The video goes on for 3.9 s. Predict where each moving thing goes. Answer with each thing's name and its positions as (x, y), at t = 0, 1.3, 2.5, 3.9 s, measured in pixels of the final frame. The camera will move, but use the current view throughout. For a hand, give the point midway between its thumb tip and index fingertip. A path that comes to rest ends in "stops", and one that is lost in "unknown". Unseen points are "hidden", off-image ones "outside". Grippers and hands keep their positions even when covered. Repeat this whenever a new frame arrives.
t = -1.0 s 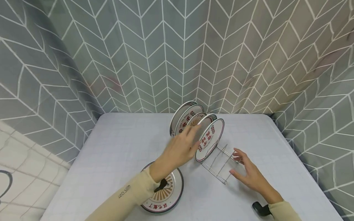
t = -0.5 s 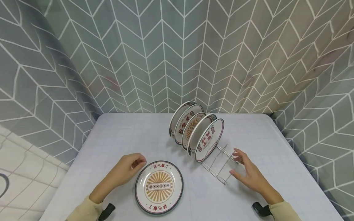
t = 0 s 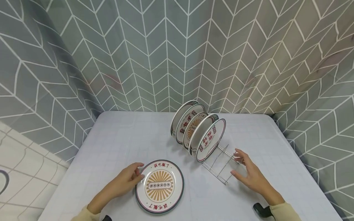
white plate with orange sunburst: (160, 186) (156, 174) (218, 122) (219, 144)
left hand: (142, 172) (146, 162) (213, 114) (221, 139)

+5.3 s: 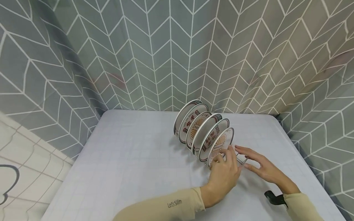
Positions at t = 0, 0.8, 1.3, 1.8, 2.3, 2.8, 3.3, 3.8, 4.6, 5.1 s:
white plate with orange sunburst: (221, 147) (220, 147) (220, 147) (220, 148) (213, 153) (203, 158) (201, 161) stops
wire dish rack with plates: (209, 145) (209, 145) (209, 145) (208, 146) (204, 147) (200, 149) stops
left hand: (237, 157) (234, 163) (231, 162) (228, 165) (217, 174) (202, 181) (196, 182) stops
right hand: (241, 159) (241, 157) (241, 158) (240, 163) (230, 174) (216, 185) (210, 188) stops

